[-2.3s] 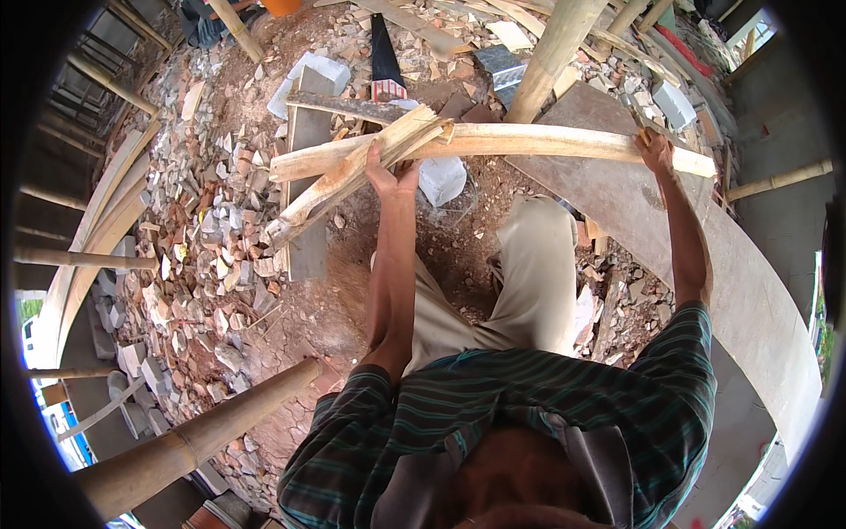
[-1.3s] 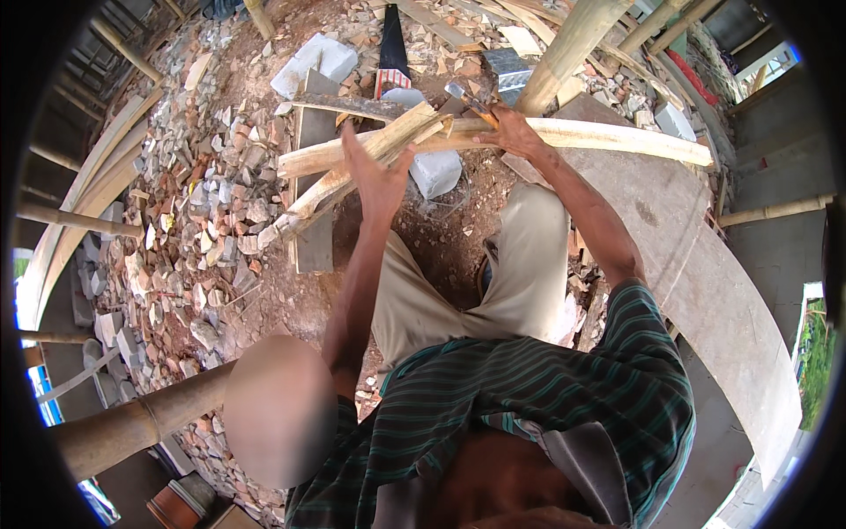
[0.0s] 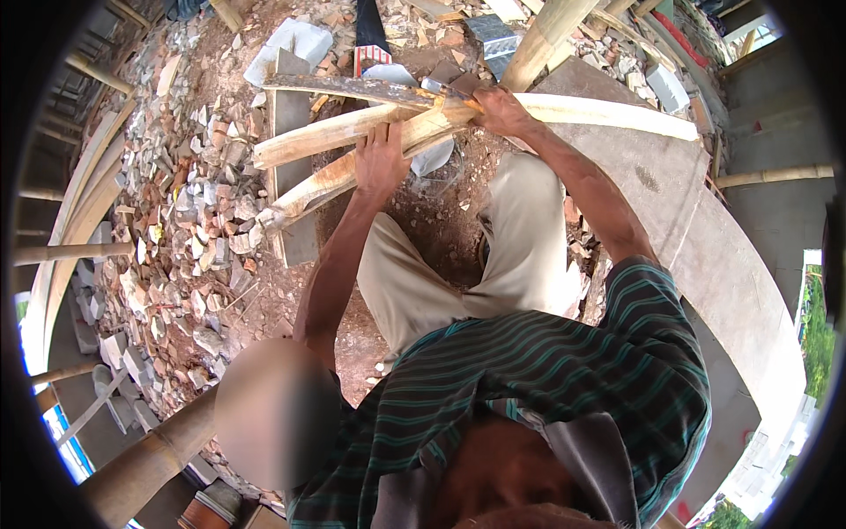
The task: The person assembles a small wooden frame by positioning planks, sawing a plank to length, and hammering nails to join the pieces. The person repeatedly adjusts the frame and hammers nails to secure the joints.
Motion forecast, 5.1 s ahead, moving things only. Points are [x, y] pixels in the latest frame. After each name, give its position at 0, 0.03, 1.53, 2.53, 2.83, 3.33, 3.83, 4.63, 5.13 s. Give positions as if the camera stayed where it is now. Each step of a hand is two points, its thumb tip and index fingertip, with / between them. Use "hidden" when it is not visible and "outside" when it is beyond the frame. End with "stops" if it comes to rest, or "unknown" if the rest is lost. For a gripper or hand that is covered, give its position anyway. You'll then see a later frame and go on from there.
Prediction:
hatchet with orange wooden handle: [460, 98] [460, 96] [420, 93] [504, 233] [484, 276] [465, 269] [468, 269] [535, 224] [449, 84]
long pale wooden plank: [482, 111] [483, 111] [457, 113] stops
short rough wooden plank: [364, 161] [364, 159] [326, 153] stops
left hand: [405, 149]/[395, 113] [403, 146]/[392, 112] [416, 124]/[358, 81] [382, 305]/[367, 295] [337, 204]/[338, 205] [335, 190]/[330, 187] [373, 222]/[371, 213] [400, 101]/[399, 97] [422, 103]/[417, 85]
right hand: [469, 121]/[478, 99] [469, 122]/[477, 99] [450, 100]/[452, 89] [493, 253]/[502, 254] [491, 297]/[492, 296] [472, 296]/[474, 298] [460, 295]/[458, 290] [522, 250]/[531, 250] [459, 109]/[465, 88]

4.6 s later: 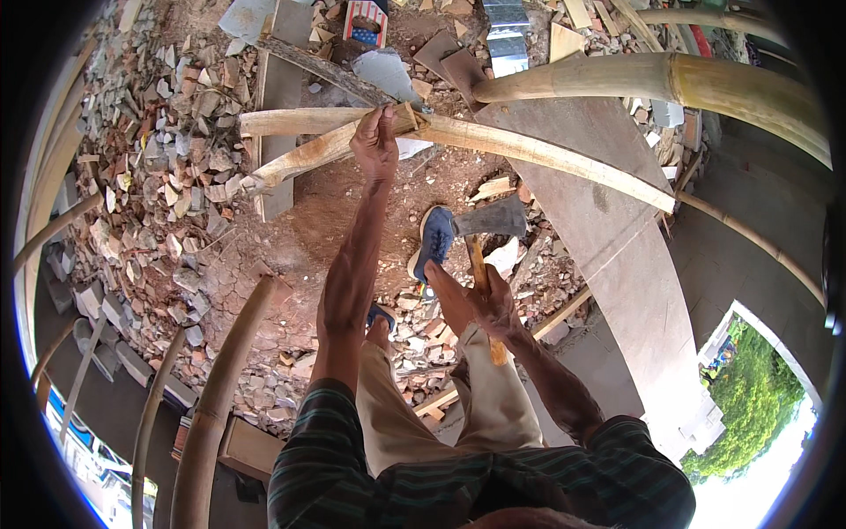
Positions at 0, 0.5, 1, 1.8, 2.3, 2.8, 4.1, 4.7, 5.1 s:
hatchet with orange wooden handle: [481, 264] [443, 154] [464, 282] [387, 353] [303, 419] [261, 409] [216, 454] [254, 483] [279, 494]
left hand: [390, 113]/[390, 107] [411, 120]/[411, 106] [384, 211]/[386, 213] [429, 445]/[422, 440] [404, 451]/[405, 448] [337, 461]/[335, 457] [263, 472]/[263, 468] [257, 484]/[252, 471] [282, 493]/[278, 487]
right hand: [467, 286]/[474, 281] [445, 186]/[455, 162] [456, 292]/[463, 297] [391, 363]/[405, 355] [326, 426]/[328, 418] [271, 417]/[273, 408] [225, 461]/[220, 457] [257, 488]/[253, 484] [257, 493]/[258, 489]

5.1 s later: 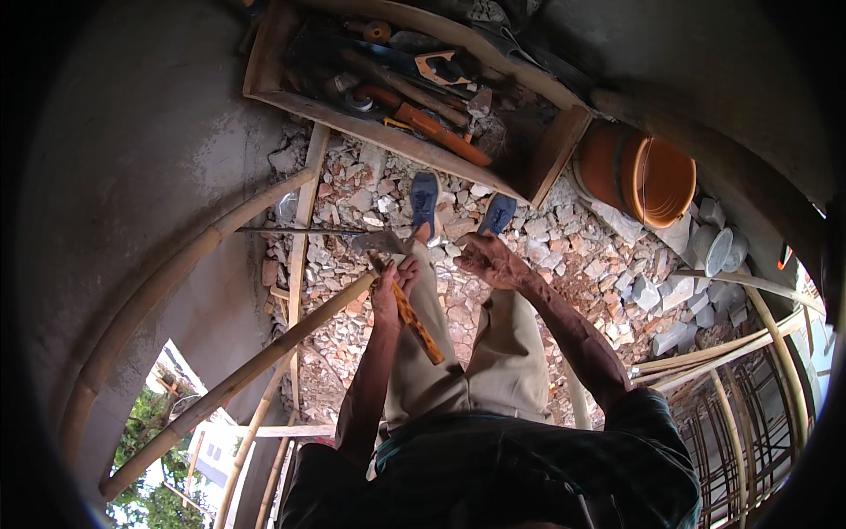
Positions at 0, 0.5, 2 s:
hatchet with orange wooden handle: [399, 294] [335, 263] [344, 93]
left hand: [390, 265]/[405, 266] [338, 252]/[342, 242] [348, 107]/[346, 102]
right hand: [458, 260]/[458, 248] [393, 82]/[399, 59] [367, 128]/[373, 115]

